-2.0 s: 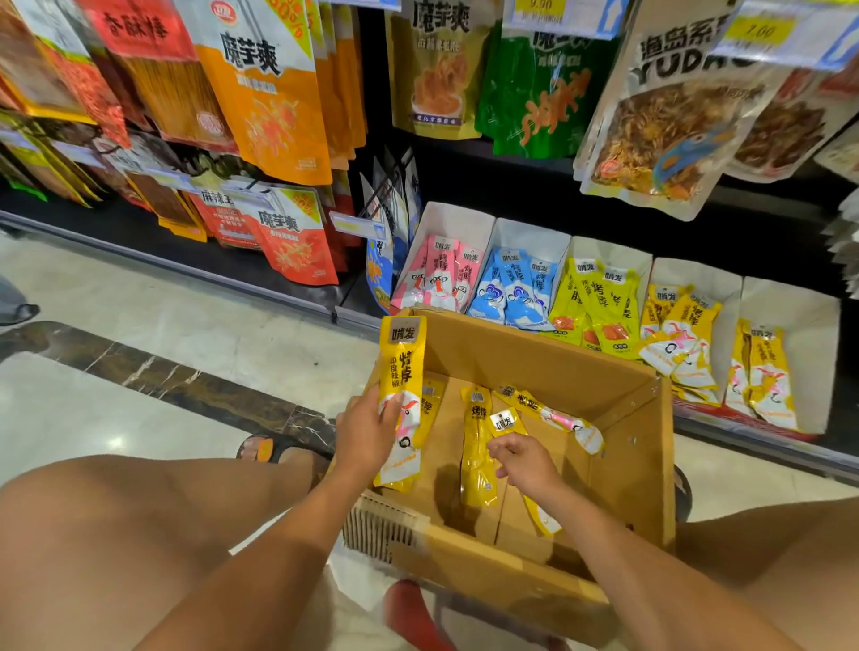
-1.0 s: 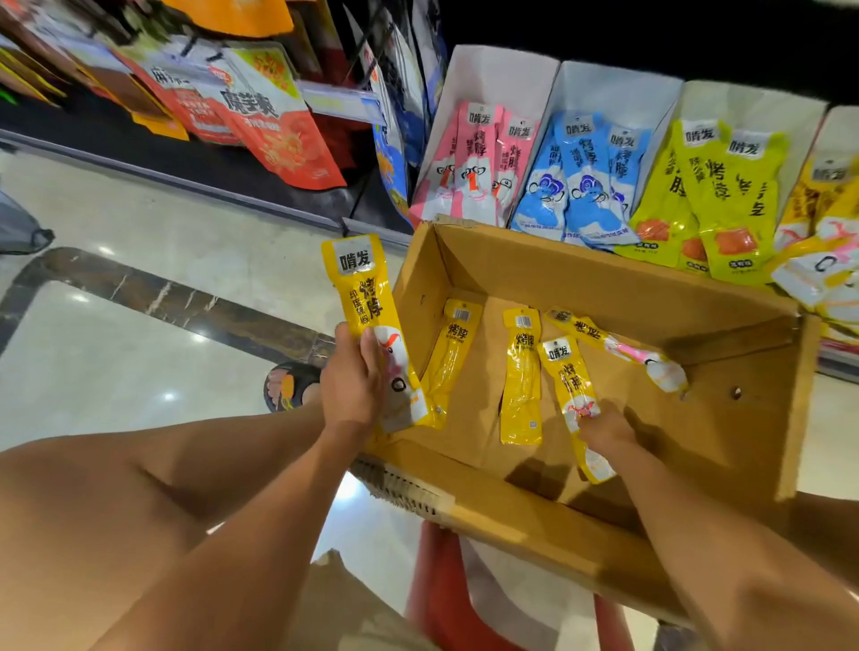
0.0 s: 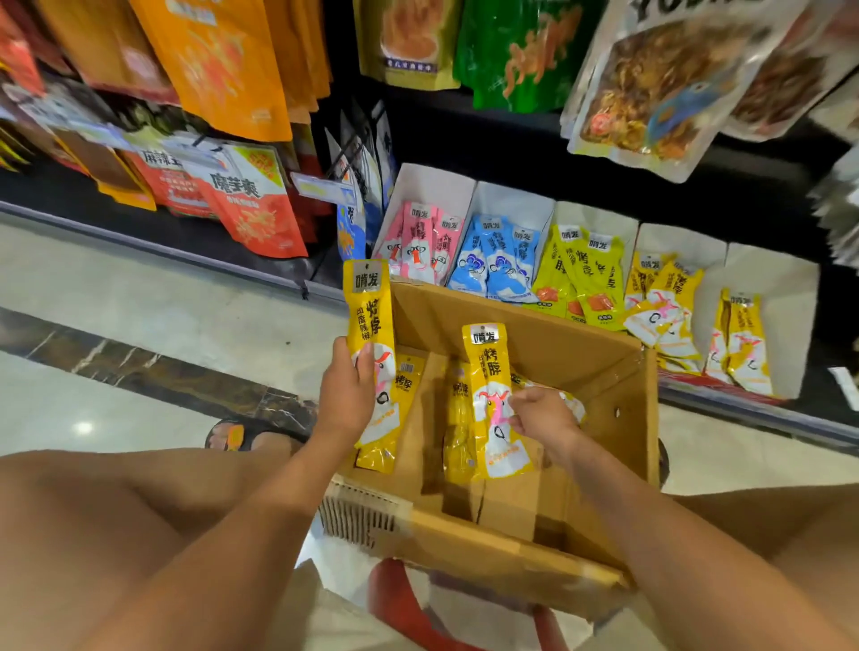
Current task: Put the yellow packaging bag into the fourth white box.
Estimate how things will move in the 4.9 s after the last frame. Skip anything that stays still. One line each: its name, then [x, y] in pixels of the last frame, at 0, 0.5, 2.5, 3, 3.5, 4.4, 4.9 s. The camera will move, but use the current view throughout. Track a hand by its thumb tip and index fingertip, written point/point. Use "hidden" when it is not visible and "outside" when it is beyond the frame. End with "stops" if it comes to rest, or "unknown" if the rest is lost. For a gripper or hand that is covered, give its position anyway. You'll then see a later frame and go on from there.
yellow snack packet: [373, 352] [446, 345] [665, 338] [669, 336] [678, 287] [763, 333] [757, 337]
yellow snack packet: [495, 400] [493, 357] [727, 328] stops
left hand: [367, 343]/[362, 357] [478, 340]/[485, 332] [687, 334]/[686, 320] [690, 330]/[693, 319] [697, 289]/[700, 279] [676, 351]/[671, 333] [674, 352]/[667, 335]
right hand: [516, 405]/[515, 415] [518, 360]/[510, 365] [728, 344]/[734, 342] [731, 331]/[745, 314] [692, 318]/[705, 280] [756, 335]/[778, 329] [755, 334]/[772, 330]

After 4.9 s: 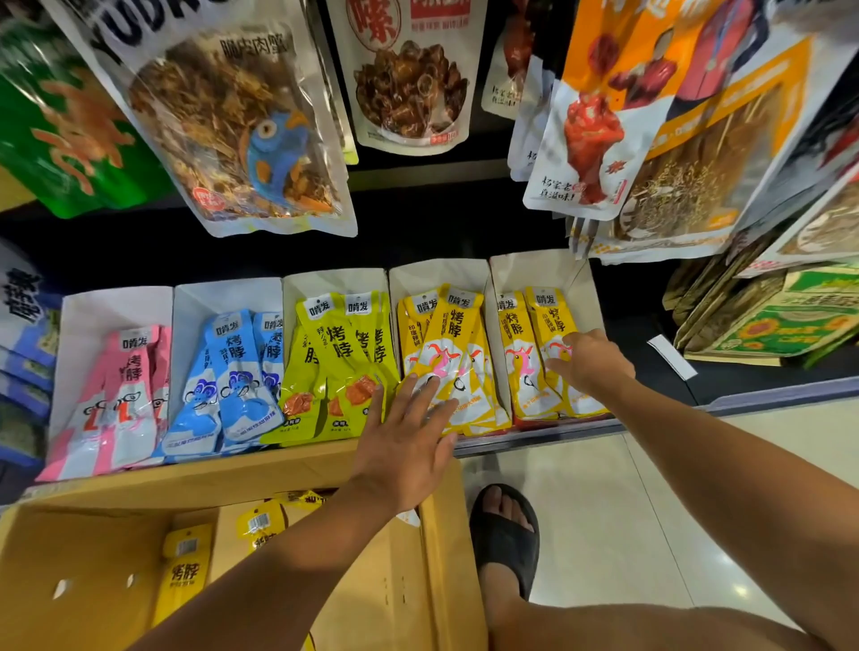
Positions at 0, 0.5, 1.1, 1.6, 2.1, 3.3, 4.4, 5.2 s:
yellow snack packet: [273, 616] [273, 616] [273, 616] [245, 601] [263, 609] outside outside outside
yellow snack packet: [180, 589] [180, 589] [180, 589] [180, 589] [180, 589] [180, 589] [180, 589] [171, 630]
left hand: [449, 436]/[446, 407] [382, 488]/[384, 443] outside outside outside outside outside outside
right hand: [546, 359]/[565, 342] [477, 398]/[481, 348] [239, 649]/[244, 567] outside/[257, 607] [239, 636]/[283, 599] outside outside/[159, 641] [189, 637]/[186, 639]

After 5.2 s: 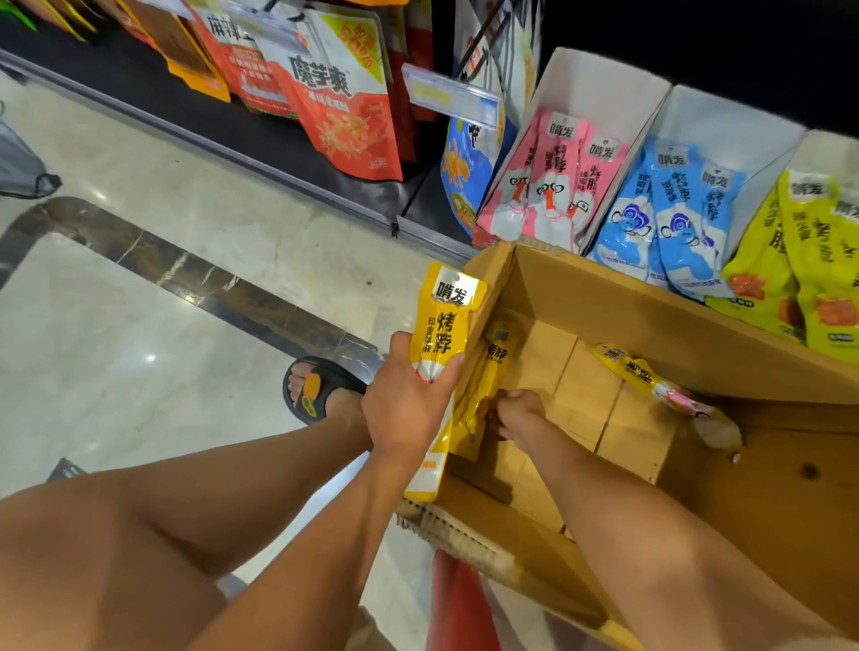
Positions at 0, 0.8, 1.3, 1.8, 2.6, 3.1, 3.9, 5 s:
yellow snack packet: [436, 380] [544, 330] [660, 276] [645, 249] [765, 328] outside outside outside
yellow snack packet: [482, 389] [752, 367] [824, 377] [766, 320] outside outside outside outside
left hand: [457, 352]/[422, 346] [586, 313]/[584, 296] [792, 270]/[748, 272] [763, 297]/[756, 261] outside outside outside outside
right hand: [497, 403]/[495, 402] [795, 395]/[805, 406] [836, 356]/[846, 370] [798, 323]/[837, 296] outside outside outside outside

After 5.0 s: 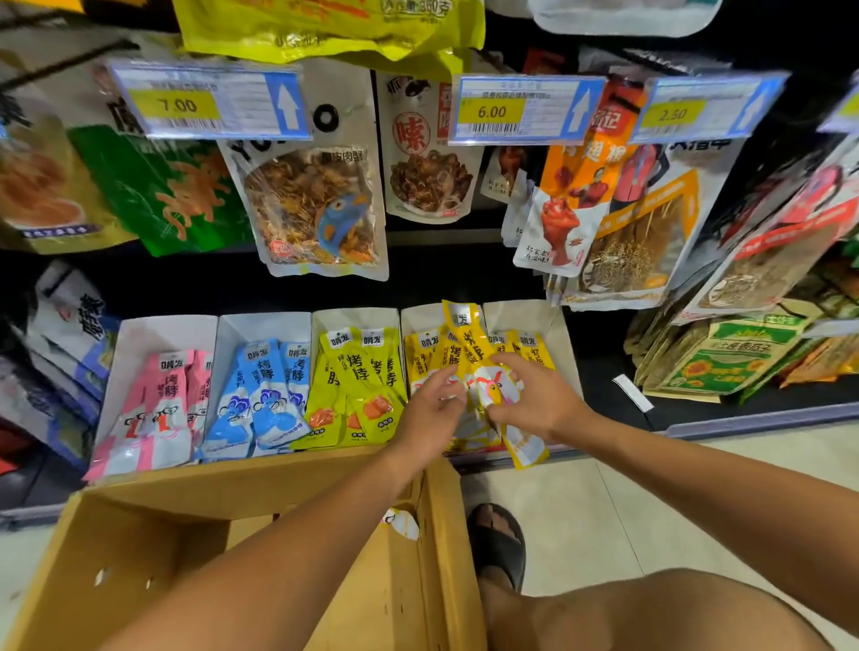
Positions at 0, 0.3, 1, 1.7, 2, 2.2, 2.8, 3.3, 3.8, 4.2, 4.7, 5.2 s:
yellow snack packet: [493, 383] [544, 371] [545, 380] stops
yellow snack packet: [397, 521] [397, 521] [397, 521] [397, 521] [397, 521] [397, 521] [351, 524] [349, 593] [338, 595] [308, 563] [197, 558] [139, 512]
left hand: [464, 393]/[460, 366] [457, 453]/[462, 423] [453, 469]/[452, 445] [314, 515]/[313, 465] [203, 585]/[200, 528] [221, 523]/[215, 467] [254, 501]/[237, 448] [254, 501]/[236, 448] [250, 506]/[236, 451] [218, 494]/[205, 440] [77, 474]/[123, 470] [36, 435]/[79, 439]
right hand: [490, 411]/[491, 358] [529, 387]/[540, 366] [529, 390]/[546, 371] [421, 489]/[414, 440] [366, 558]/[362, 507] [359, 568]/[354, 515] [377, 534]/[372, 520] [371, 576]/[367, 537] [340, 589]/[347, 603] [310, 562]/[319, 568] [187, 562]/[199, 572] [193, 591]/[211, 572]

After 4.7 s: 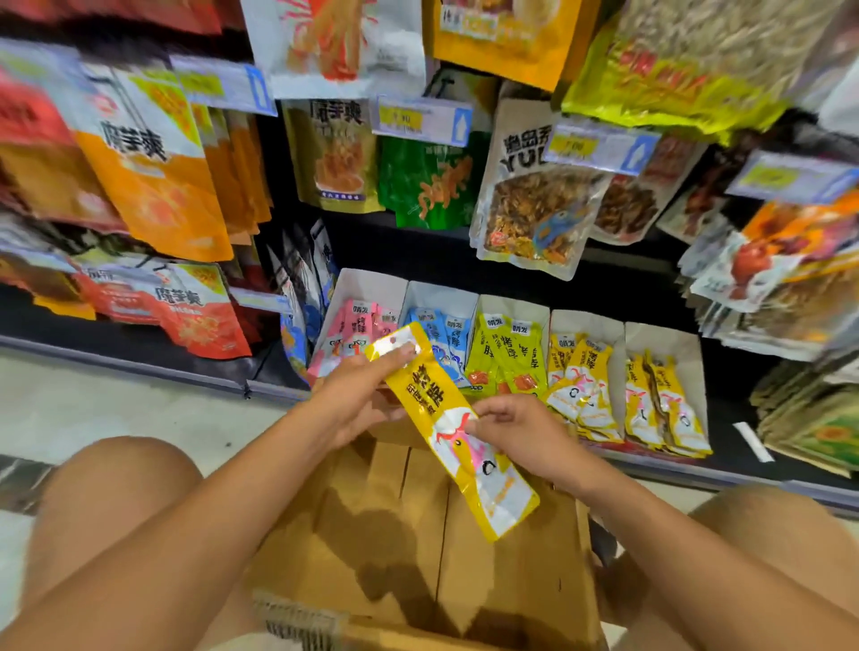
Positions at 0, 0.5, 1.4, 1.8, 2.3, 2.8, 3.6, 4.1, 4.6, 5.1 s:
yellow snack packet: [452, 430] [410, 391] [618, 355] [681, 413] [641, 395] [648, 392] stops
yellow snack packet: [580, 380] [580, 380] [580, 380] [580, 380] [580, 380] [580, 380] [574, 380] [596, 386] stops
left hand: [416, 350]/[418, 359] [378, 323]/[391, 333] [606, 293]/[595, 326] [578, 390]/[575, 371] [563, 412]/[559, 394] [570, 408]/[562, 393] [576, 404]/[574, 391] [572, 412]/[584, 380] [578, 402]/[576, 378] [565, 412]/[575, 374]
right hand: [464, 424]/[468, 434] [450, 448]/[454, 443] [609, 389]/[627, 346] [668, 418]/[690, 400] [653, 390]/[661, 378] [646, 375]/[649, 369] [597, 390]/[601, 388] [590, 390]/[597, 392] [619, 400]/[616, 400] [603, 418]/[607, 380]

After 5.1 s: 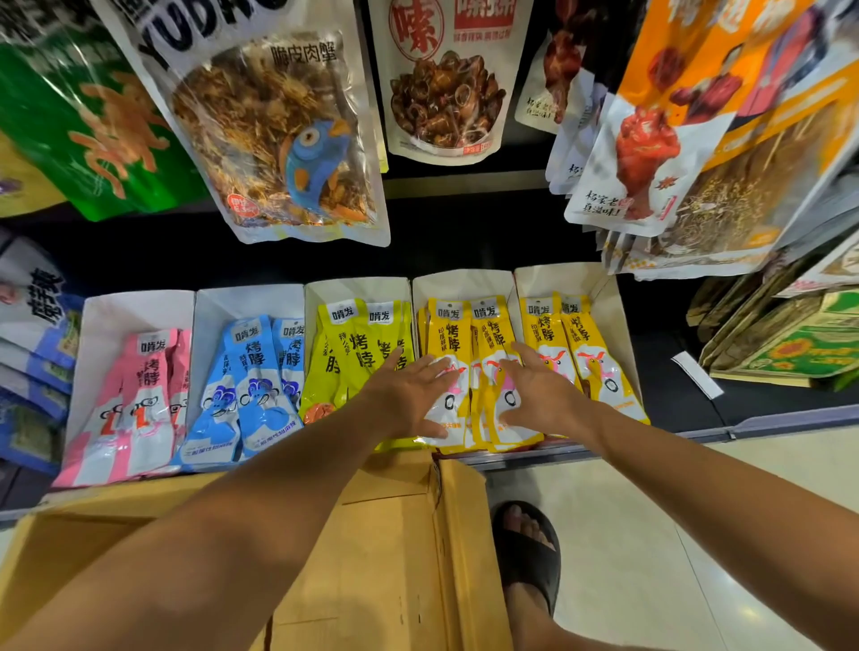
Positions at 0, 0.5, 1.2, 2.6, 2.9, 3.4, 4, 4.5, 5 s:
lime green snack packet: [387, 346] [387, 346] [387, 346] [381, 370] stops
lime green snack packet: [358, 356] [358, 356] [358, 356] [340, 363] stops
left hand: [448, 429]/[457, 366] [462, 420]/[456, 364] [416, 426]/[413, 383] [341, 438]/[345, 399] [341, 439]/[346, 400] [340, 439]/[345, 399] [333, 417]/[336, 375] [341, 421]/[345, 374] [334, 420]/[336, 368]
right hand: [502, 419]/[503, 359] [494, 418]/[495, 354] [481, 393]/[479, 338] [390, 387]/[396, 394] [385, 380]/[385, 383] [409, 368]/[408, 361] [372, 412]/[390, 370] [379, 393]/[378, 368] [377, 404]/[386, 368]

